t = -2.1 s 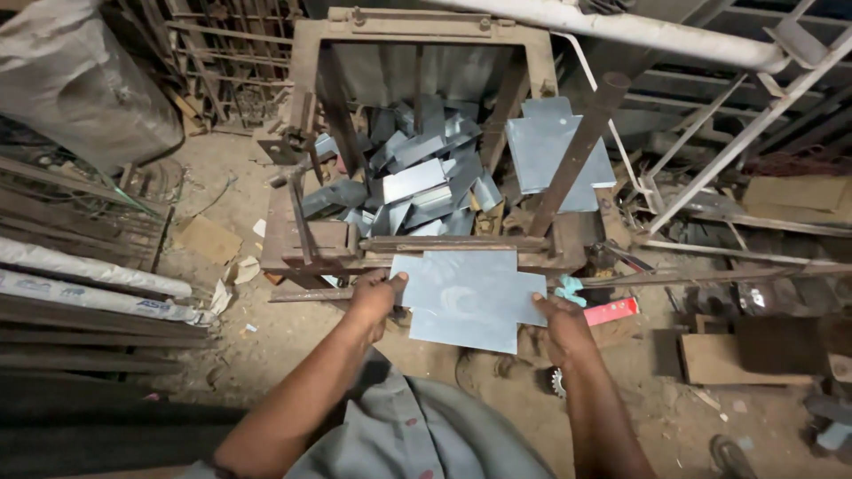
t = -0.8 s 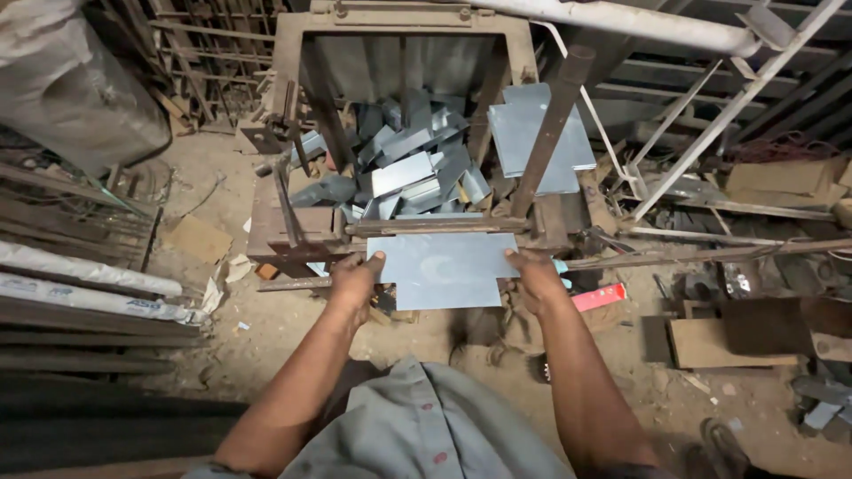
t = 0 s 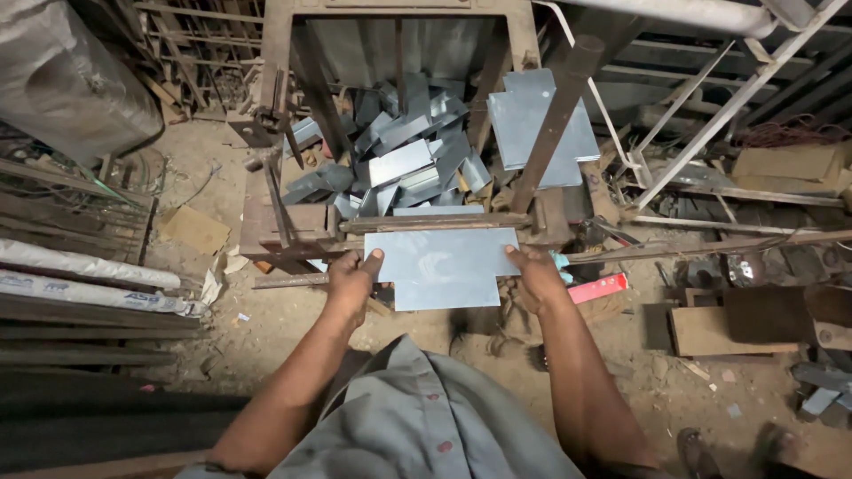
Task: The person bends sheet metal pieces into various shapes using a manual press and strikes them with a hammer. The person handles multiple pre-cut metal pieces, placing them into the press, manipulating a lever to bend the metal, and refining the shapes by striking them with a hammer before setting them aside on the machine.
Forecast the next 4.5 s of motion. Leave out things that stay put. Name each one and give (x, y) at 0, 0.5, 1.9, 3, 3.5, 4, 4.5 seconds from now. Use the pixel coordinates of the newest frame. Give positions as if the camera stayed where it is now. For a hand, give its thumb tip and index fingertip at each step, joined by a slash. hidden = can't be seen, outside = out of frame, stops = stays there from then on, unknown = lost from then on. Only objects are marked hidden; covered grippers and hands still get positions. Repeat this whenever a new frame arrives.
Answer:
rusty pipe press lever: (552, 126) (552, 126) (552, 126) (565, 205) (562, 231) (532, 286) (534, 292)
left hand: (379, 252)/(384, 257) (373, 247)/(382, 257) (366, 247)/(377, 257) (358, 251)/(356, 260) (466, 332)/(446, 272) (450, 325)/(448, 266) (451, 309)/(453, 264)
right hand: (508, 248)/(499, 247) (498, 243)/(490, 244) (684, 212)/(631, 187) (584, 198)/(581, 187) (589, 251)/(594, 243) (554, 336)/(551, 353) (515, 348)/(562, 298)

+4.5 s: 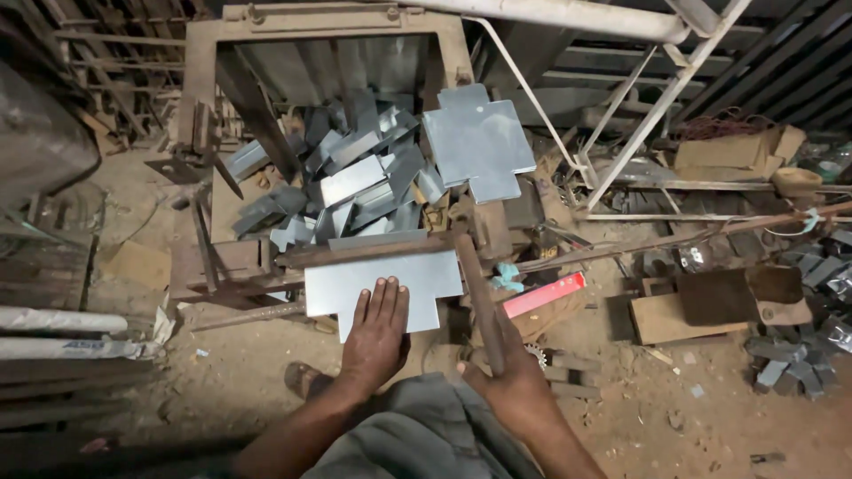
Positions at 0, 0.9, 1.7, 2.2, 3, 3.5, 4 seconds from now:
notched galvanized metal sheet: (383, 283) (381, 280) (379, 284) (375, 252) (388, 273) (347, 277) (349, 275)
rusty pipe press lever: (483, 306) (477, 311) (469, 311) (498, 245) (468, 144) stops
left hand: (402, 332)/(400, 287) (401, 325)/(399, 283) (397, 329)/(396, 287) (404, 279)/(392, 259) (377, 276)/(373, 242) (319, 358)/(294, 326) (351, 340)/(359, 325)
right hand: (463, 368)/(506, 311) (463, 377)/(496, 326) (460, 378)/(485, 331) (580, 235)/(509, 221) (427, 303)/(427, 287) (368, 353)/(343, 331) (365, 357)/(350, 331)

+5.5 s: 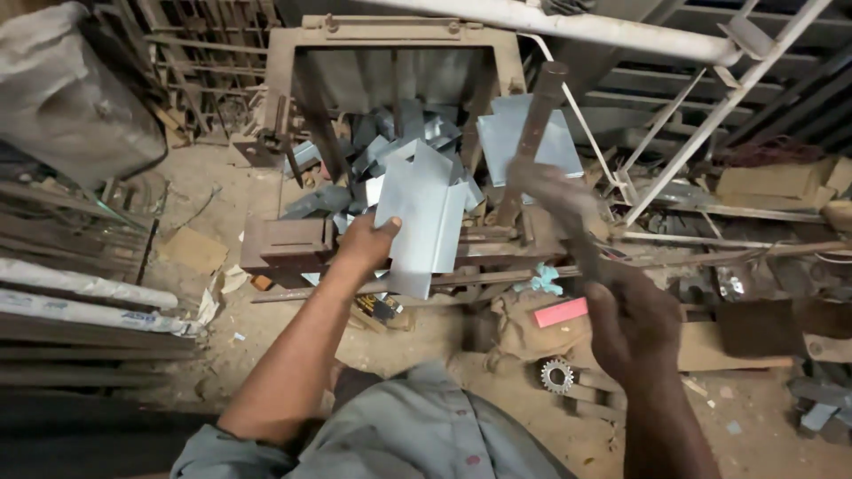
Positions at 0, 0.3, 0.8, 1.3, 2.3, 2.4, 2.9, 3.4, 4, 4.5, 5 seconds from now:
notched galvanized metal sheet: (421, 218) (424, 217) (404, 258) (404, 255) (403, 239) (401, 242) (268, 318) (243, 335) (293, 307) (421, 328) (443, 289)
hammer: (575, 233) (502, 250) (650, 237) (496, 226) (478, 255) (493, 228) (337, 198) (284, 205) stops
left hand: (397, 220)/(393, 220) (405, 221)/(398, 221) (381, 270)/(387, 270) (380, 266)/(385, 266) (382, 248)/(390, 250) (379, 254)/(387, 255) (243, 347)/(259, 338) (216, 368)/(235, 360) (261, 330)/(272, 328) (335, 275)/(378, 292) (378, 292)/(389, 288)
right hand: (590, 284)/(597, 271) (527, 286)/(532, 274) (600, 272)/(594, 261) (513, 275)/(518, 272) (506, 294)/(512, 289) (504, 280)/(514, 284) (356, 233)/(351, 215) (301, 230)/(296, 216) (365, 222)/(355, 225) (503, 315)/(491, 308) (508, 308)/(501, 302)

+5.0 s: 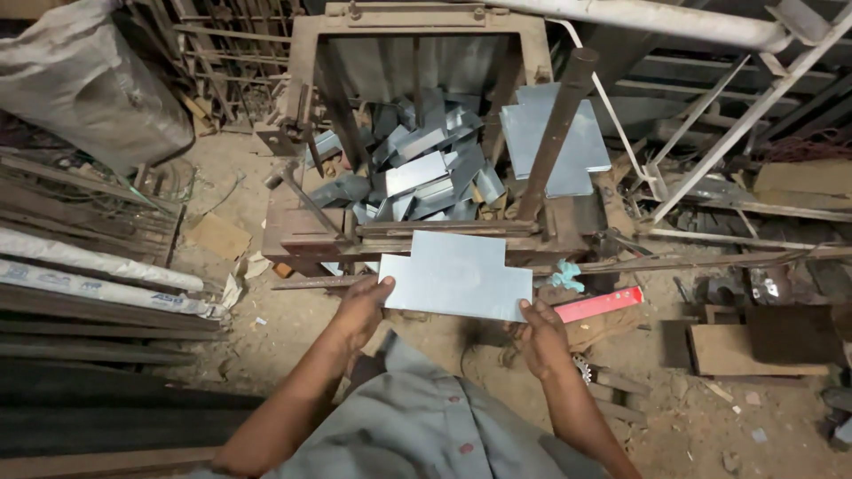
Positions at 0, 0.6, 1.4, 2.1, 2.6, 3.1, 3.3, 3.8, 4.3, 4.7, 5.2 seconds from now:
notched galvanized metal sheet: (457, 281) (452, 284) (468, 259) (450, 249) (449, 254) (447, 254) (447, 255) (450, 256) (451, 257) (449, 255) (457, 247)
rusty pipe press lever: (555, 136) (555, 136) (555, 136) (555, 136) (555, 136) (555, 136) (555, 136) (555, 136) (569, 220) (547, 302) (552, 287)
left hand: (391, 281)/(402, 277) (387, 277)/(396, 278) (400, 259)/(407, 262) (387, 249)/(395, 250) (385, 249)/(394, 253) (383, 248)/(390, 252) (382, 250)/(391, 254) (383, 250)/(394, 256) (387, 251)/(399, 259) (378, 257)/(378, 256) (476, 294)/(473, 266)
right hand: (522, 302)/(516, 296) (516, 311)/(510, 309) (537, 271)/(531, 273) (519, 255)/(513, 259) (510, 255)/(503, 259) (506, 247)/(498, 248) (505, 248)/(497, 251) (600, 240)/(581, 231) (633, 203)/(613, 216) (576, 384)/(571, 375) (536, 341)/(574, 313)

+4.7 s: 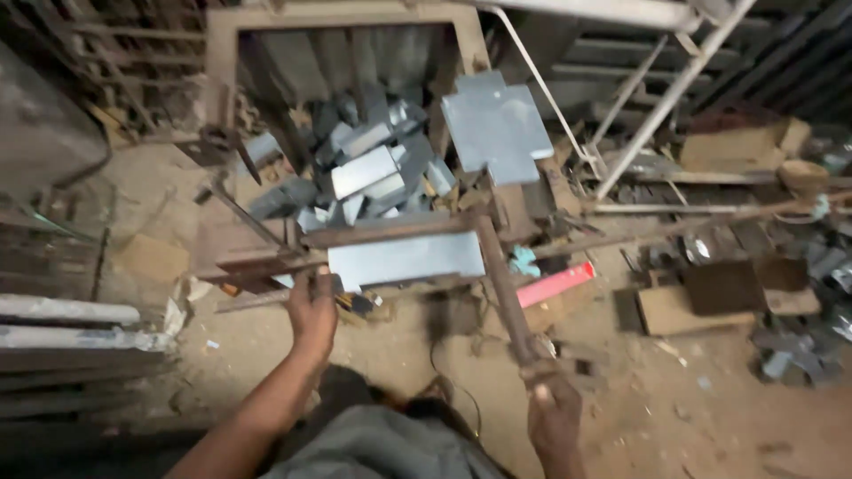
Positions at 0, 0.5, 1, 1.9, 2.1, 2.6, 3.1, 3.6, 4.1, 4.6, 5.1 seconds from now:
notched galvanized metal sheet: (405, 258) (410, 249) (408, 218) (411, 259) (422, 273) (403, 249) (411, 275) (422, 250) (413, 249) (412, 266) (417, 291)
rusty pipe press lever: (506, 295) (508, 278) (524, 227) (493, 125) stops
left hand: (329, 271)/(330, 269) (435, 296)/(429, 268) (439, 242)/(415, 211) (405, 290)/(402, 240) (396, 289)/(391, 241) (359, 287)/(376, 283) (373, 294)/(398, 293) (328, 464)/(316, 470) (325, 366)/(324, 368) (402, 293)/(398, 273) (364, 297)/(395, 288)
right hand: (543, 371)/(537, 362) (501, 333)/(533, 300) (613, 278)/(570, 241) (444, 310)/(442, 301) (437, 337)/(412, 317) (418, 327)/(393, 312) (441, 352)/(421, 344) (449, 330)/(424, 318) (428, 326)/(404, 312) (465, 347)/(459, 327) (436, 290)/(429, 271)

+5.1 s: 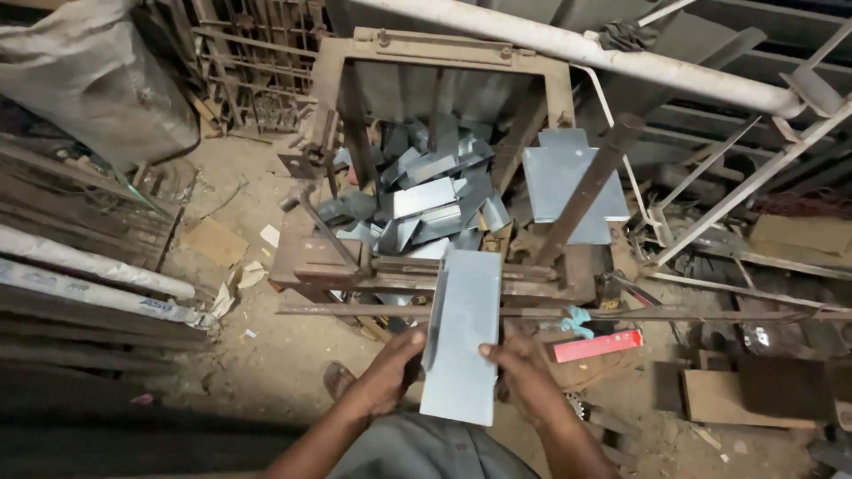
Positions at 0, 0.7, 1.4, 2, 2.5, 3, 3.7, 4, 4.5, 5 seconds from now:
notched galvanized metal sheet: (463, 335) (377, 227) stops
notched galvanized metal sheet: (575, 185) (575, 185) (575, 185) (584, 190) (598, 193) (694, 264) (456, 347) (462, 349) (461, 341) (470, 328)
left hand: (421, 337)/(448, 332) (369, 372)/(376, 376) (389, 395)/(393, 399) (375, 402)/(375, 404) (383, 397)/(388, 403) (423, 368)/(425, 367) (392, 336)/(402, 338) (397, 325)/(406, 328) (396, 319)/(403, 325) (408, 307)/(417, 315)
right hand: (491, 345)/(485, 322) (486, 270)/(482, 269) (605, 241)/(621, 234) (568, 246)/(618, 231) (618, 230)/(636, 227) (738, 326)/(744, 326) (526, 350)/(518, 343) (530, 360)/(521, 350) (528, 348)/(521, 341) (540, 321)/(532, 316)

